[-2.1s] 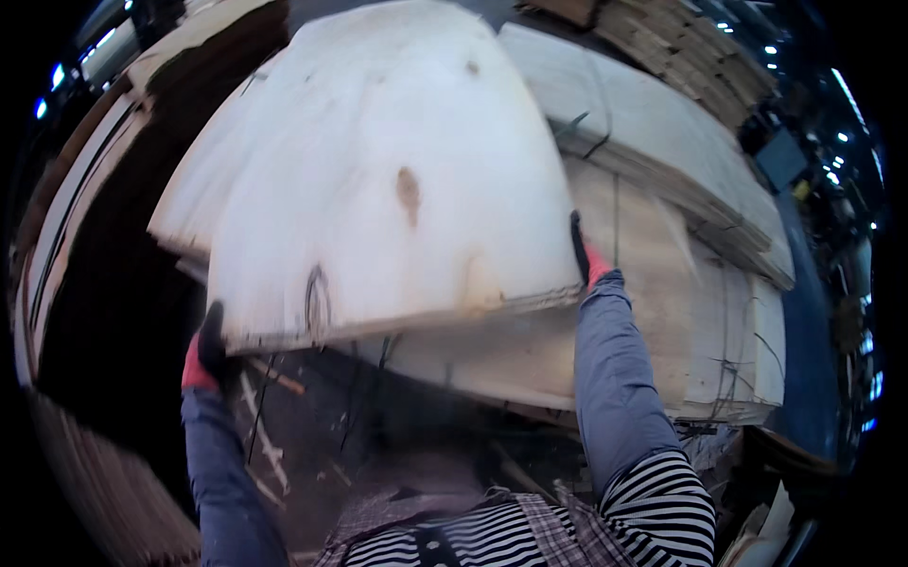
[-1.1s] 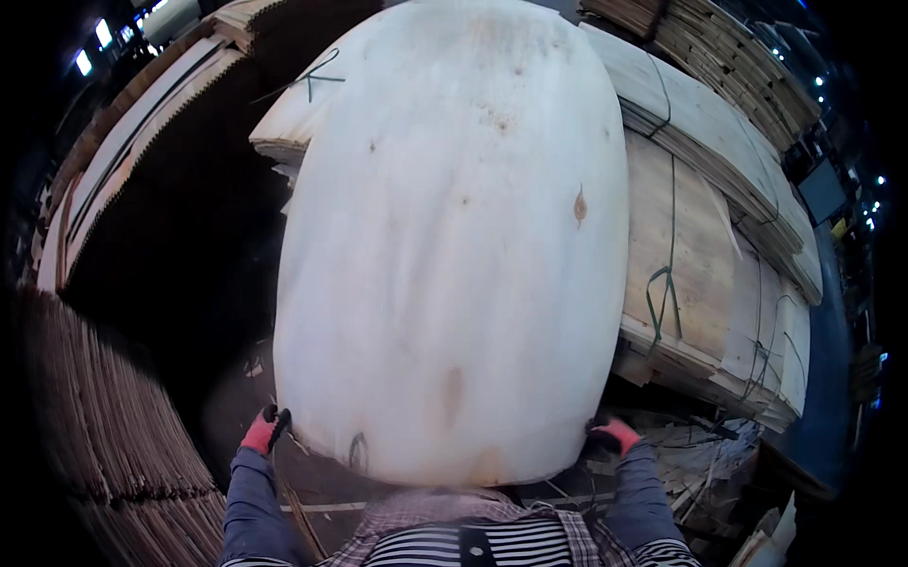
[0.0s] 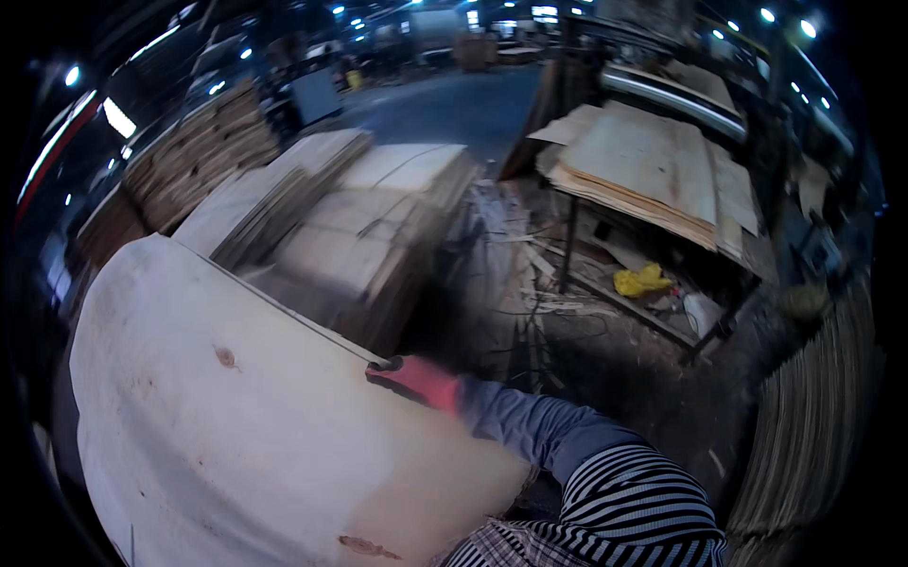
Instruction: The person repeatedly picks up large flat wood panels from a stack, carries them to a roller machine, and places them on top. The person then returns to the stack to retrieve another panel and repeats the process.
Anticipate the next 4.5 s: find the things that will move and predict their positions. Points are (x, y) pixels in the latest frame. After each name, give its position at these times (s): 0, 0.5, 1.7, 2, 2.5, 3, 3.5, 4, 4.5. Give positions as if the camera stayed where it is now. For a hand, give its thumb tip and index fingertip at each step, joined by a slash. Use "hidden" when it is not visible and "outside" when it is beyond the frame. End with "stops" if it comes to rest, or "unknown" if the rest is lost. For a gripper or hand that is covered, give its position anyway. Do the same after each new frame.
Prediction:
stack of pale veneer sheets: (248, 411) (514, 182) (643, 169) (633, 177) (616, 175) (622, 167) stops
pale knotted veneer sheet: hidden hidden hidden hidden (603, 115) (624, 109) (638, 101) (619, 86) hidden
left hand: (195, 503)/(200, 500) (342, 281)/(343, 293) (565, 186)/(551, 163) (561, 171)/(554, 168) (566, 149)/(568, 150) (565, 160)/(566, 154) (569, 167)/(568, 155) (570, 160)/(567, 162) (557, 167)/(557, 159)
right hand: (371, 374)/(387, 373) (639, 234)/(637, 254) (672, 211)/(684, 205) (680, 217)/(692, 204) (636, 207)/(650, 193) (635, 183)/(651, 179) (654, 139)/(666, 135) (644, 208)/(656, 193) (639, 206)/(654, 196)

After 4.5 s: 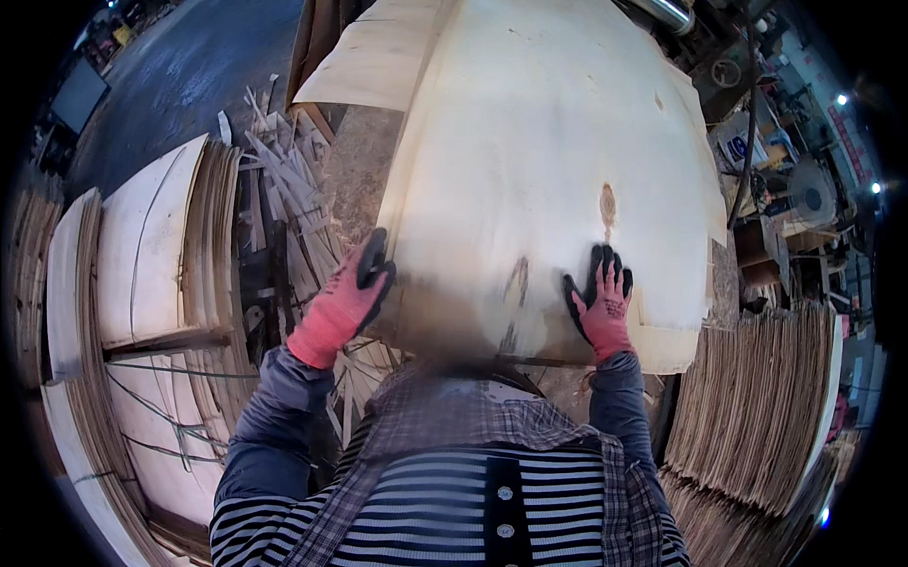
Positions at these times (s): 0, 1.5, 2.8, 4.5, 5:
pale knotted veneer sheet: (546, 156) outside hidden hidden hidden
pale knotted veneer sheet: hidden (534, 135) (544, 168) hidden hidden
pale notched veneer sheet: hidden hidden hidden (625, 124) outside
left hand: (379, 274)/(371, 234) (429, 301)/(404, 269) (443, 324)/(476, 291) (517, 321)/(518, 281) (382, 276)/(364, 250)
right hand: (573, 294)/(603, 261) (554, 254)/(568, 201) (581, 361)/(610, 312) (676, 362)/(699, 349) (635, 227)/(647, 182)

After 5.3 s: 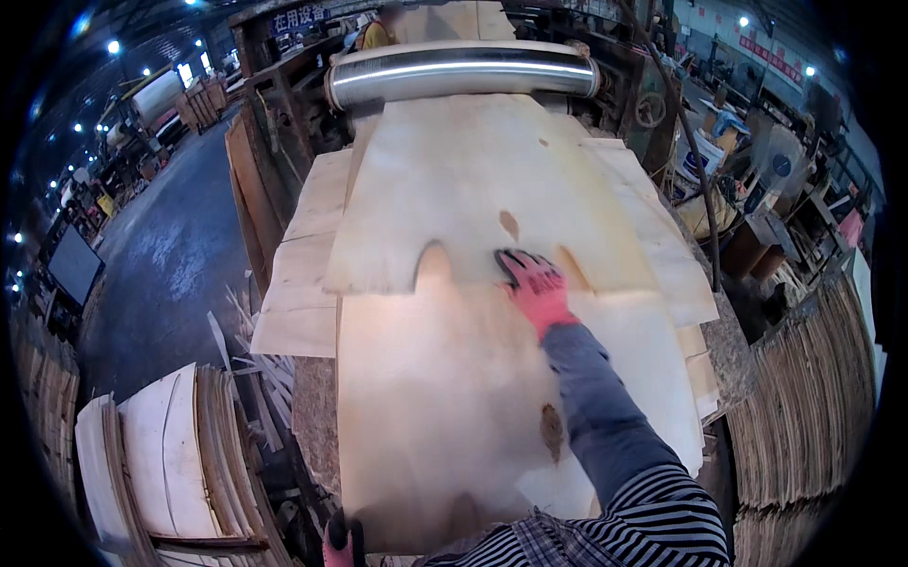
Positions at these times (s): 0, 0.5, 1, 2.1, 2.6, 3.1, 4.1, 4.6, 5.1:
pale notched veneer sheet: (475, 184) (434, 146) hidden hidden hidden hidden hidden hidden hidden
pale notched veneer sheet: (490, 361) (484, 318) (476, 368) (429, 154) hidden hidden hidden hidden hidden
plain tan veneer sheet: hidden hidden hidden (434, 359) (413, 488) (434, 390) (407, 176) hidden hidden
split pale veneer sheet: hidden hidden hidden hidden hidden (481, 486) (503, 329) (466, 340) (468, 190)
left hand: (349, 523)/(341, 506) (359, 535)/(358, 505) (381, 558)/(384, 529) (361, 539)/(356, 521) outside/(304, 509) (402, 549)/(363, 522) (435, 536)/(432, 504) (384, 543)/(353, 517) (375, 535)/(345, 512)
right hand: (503, 290)/(504, 255) (550, 516)/(543, 477) (638, 511)/(655, 486) (512, 429)/(515, 386) (572, 522)/(562, 495) (607, 439)/(609, 397) (562, 521)/(559, 497) (629, 490)/(652, 438) (512, 295)/(518, 264)

